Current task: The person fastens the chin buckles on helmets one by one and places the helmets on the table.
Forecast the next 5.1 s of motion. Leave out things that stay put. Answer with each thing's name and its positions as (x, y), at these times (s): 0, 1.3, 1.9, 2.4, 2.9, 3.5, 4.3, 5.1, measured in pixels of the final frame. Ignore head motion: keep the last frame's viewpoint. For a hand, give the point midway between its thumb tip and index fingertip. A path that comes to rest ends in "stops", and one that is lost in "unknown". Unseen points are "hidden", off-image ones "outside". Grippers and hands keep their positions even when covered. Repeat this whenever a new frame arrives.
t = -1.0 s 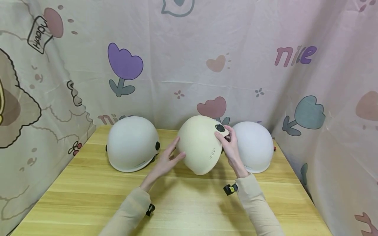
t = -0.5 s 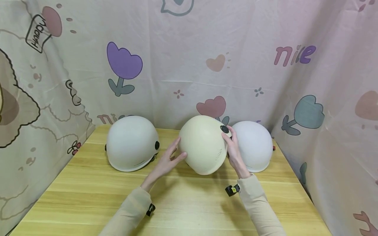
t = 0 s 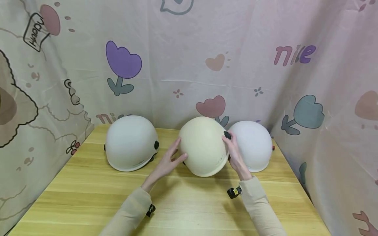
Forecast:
cream helmet: (204, 146) (191, 147) (186, 146) stops
left hand: (179, 147) (169, 144) (164, 142) stops
right hand: (223, 133) (208, 141) unknown

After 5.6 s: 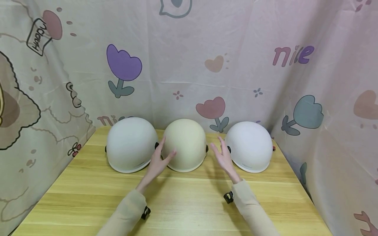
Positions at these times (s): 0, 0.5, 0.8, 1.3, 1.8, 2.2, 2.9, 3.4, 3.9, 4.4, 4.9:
white helmet with black lining: (249, 147) (249, 147) (249, 147) (249, 147) (249, 147) (248, 147) (247, 146) (243, 147) (241, 148) stops
right hand: (212, 140) (227, 138) (239, 136) (252, 135) (259, 137) (260, 138) (257, 138) (256, 138) (252, 139) (251, 136) (249, 137)

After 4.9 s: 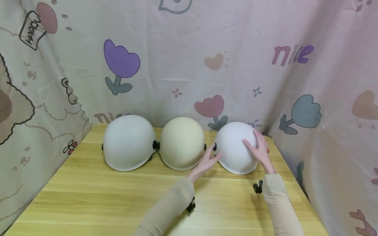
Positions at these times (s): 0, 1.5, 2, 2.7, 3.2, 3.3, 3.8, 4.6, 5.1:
white helmet with black lining: (237, 147) (236, 156) (235, 157) (237, 155) (238, 154) (239, 154) (240, 152) (242, 149) (243, 148)
left hand: (215, 150) (215, 155) (215, 153) (214, 149) (215, 147) (215, 147) (215, 145) (217, 143) (220, 143)

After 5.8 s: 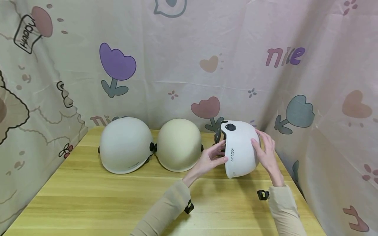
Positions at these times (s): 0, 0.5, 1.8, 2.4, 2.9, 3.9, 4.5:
left hand: (224, 150) (222, 149) (225, 152) (227, 164) (221, 163) (212, 156) (209, 152)
right hand: (252, 136) (253, 136) (253, 135) (256, 134) (258, 136) (262, 141) (263, 147)

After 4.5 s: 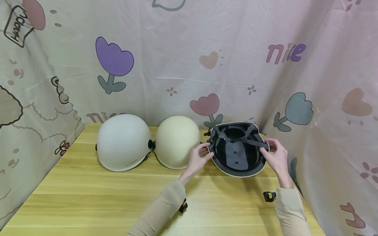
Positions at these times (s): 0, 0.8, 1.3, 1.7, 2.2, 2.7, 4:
right hand: (262, 144) (260, 149) (262, 151) (260, 151) (260, 150) (259, 149) (254, 142)

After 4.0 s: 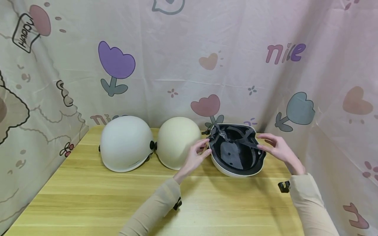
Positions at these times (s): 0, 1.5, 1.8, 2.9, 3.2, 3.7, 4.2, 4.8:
right hand: (255, 142) (228, 137) (226, 137) (221, 135) (222, 135) (227, 135) (228, 134) (231, 130)

